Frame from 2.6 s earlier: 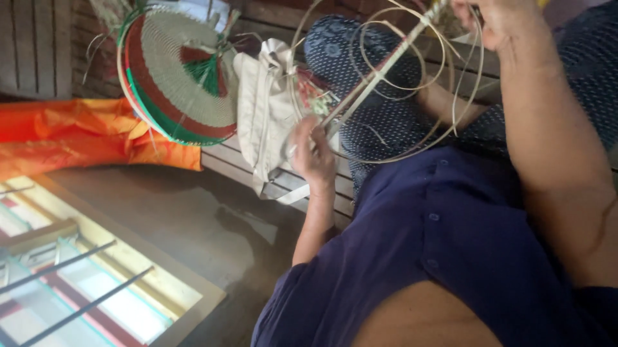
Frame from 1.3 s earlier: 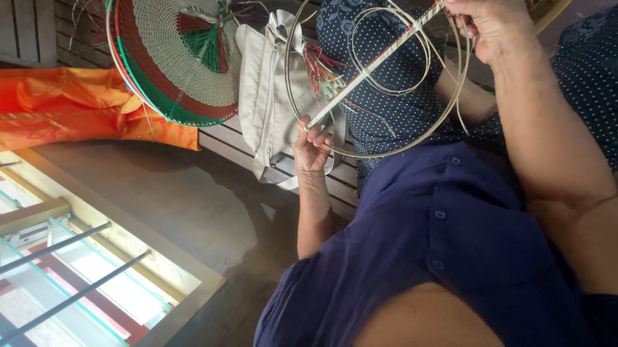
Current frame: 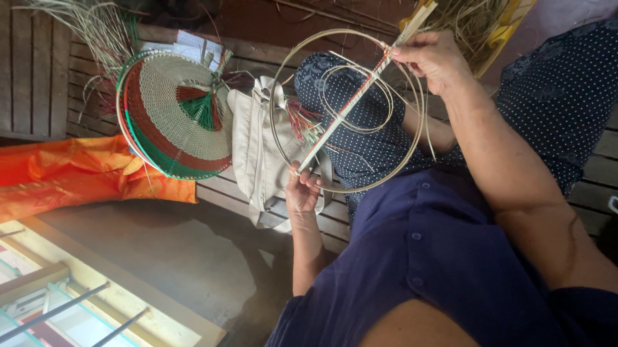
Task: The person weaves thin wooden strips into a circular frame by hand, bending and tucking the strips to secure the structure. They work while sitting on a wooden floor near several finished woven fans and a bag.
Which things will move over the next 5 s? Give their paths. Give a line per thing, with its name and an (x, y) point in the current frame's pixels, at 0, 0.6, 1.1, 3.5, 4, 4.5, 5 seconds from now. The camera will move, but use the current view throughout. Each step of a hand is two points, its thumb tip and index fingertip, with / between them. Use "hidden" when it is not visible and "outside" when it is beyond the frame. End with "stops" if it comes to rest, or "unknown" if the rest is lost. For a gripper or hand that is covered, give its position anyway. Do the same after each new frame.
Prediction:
bamboo hoop frame with pale stick: (346, 111) (346, 108) (346, 108) (369, 106) (367, 109) (368, 110) (366, 105)
bamboo hoop frame with red-wrapped stick: (346, 106) (345, 104) (344, 104) (342, 99) (345, 100) (344, 98) (347, 90)
left hand: (293, 169)/(296, 169) (293, 170)/(295, 170) (295, 171)/(298, 169) (371, 154)/(367, 147) (373, 151)/(373, 144) (369, 146)/(370, 145) (366, 131)/(370, 126)

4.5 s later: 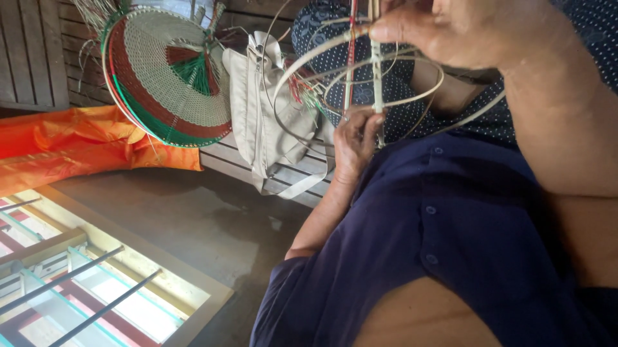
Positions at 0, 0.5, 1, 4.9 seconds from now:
bamboo hoop frame with pale stick: (378, 77) (375, 71) (378, 63) (360, 65)
bamboo hoop frame with red-wrapped stick: (350, 63) (353, 54) (355, 47) (360, 64)
left hand: (379, 118)/(380, 117) (375, 102)/(380, 95) (381, 94)/(383, 78) (317, 143)/(319, 145)
right hand: (372, 33)/(378, 34) (371, 30)/(375, 23) (373, 24)/(378, 19) unknown

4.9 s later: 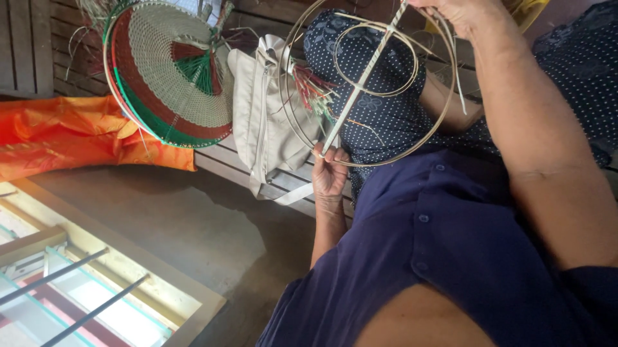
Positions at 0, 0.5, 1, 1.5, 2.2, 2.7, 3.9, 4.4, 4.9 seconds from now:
bamboo hoop frame with pale stick: (365, 77) (366, 79) (367, 81) (389, 58) (508, 107) (505, 102) (485, 89) (492, 96) (490, 109)
bamboo hoop frame with red-wrapped stick: (363, 75) (365, 77) (366, 77) (390, 56) (430, 168) stops
left hand: (317, 152)/(318, 153) (319, 155)/(320, 156) (320, 154)/(320, 154) (296, 156)/(308, 164) (507, 63)/outside (515, 25)/outside outside (497, 17)/(495, 26) (490, 58)/(507, 27)

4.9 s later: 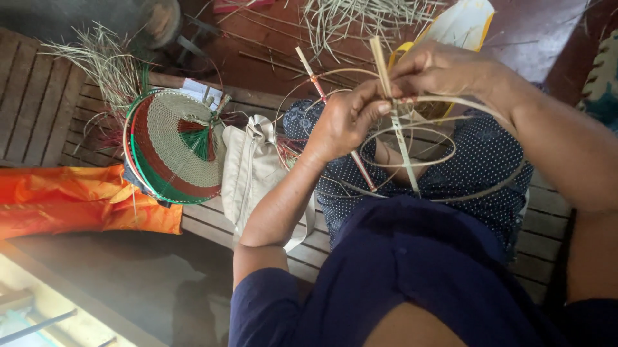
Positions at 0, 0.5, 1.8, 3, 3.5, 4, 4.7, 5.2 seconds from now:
bamboo hoop frame with pale stick: (402, 140) (391, 139) (388, 137) (395, 142) (396, 143) (393, 143) (399, 136) (402, 138)
left hand: (388, 106)/(396, 93) (361, 90)/(364, 93) (360, 91)/(367, 89) (377, 111)/(382, 89) (369, 104)/(366, 106) (362, 91)/(367, 90) (378, 91)/(377, 94) (391, 108)/(387, 101)
right hand: (390, 92)/(382, 98) (381, 71)/(380, 79) (357, 87)/(369, 83) (395, 73)/(391, 75) (383, 53)/(382, 59) (349, 105)/(335, 106) (361, 55)/(378, 66) (396, 35)/(400, 42)

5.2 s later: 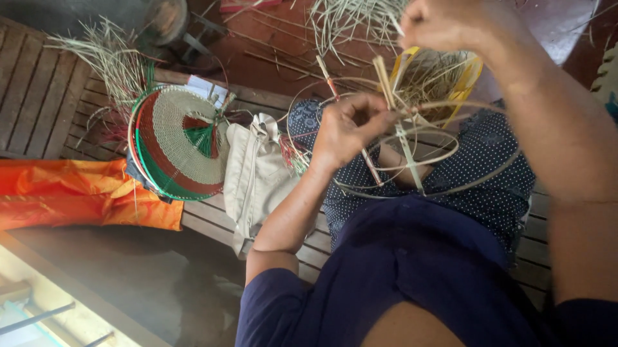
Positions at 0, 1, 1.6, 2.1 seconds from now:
left hand: (395, 117)/(391, 109) (389, 98)/(394, 91) (393, 94)/(395, 90) (391, 85)/(397, 84)
right hand: (402, 44)/(406, 51) (396, 90)/(392, 89) (413, 89)/(392, 89) (410, 88)/(402, 90)

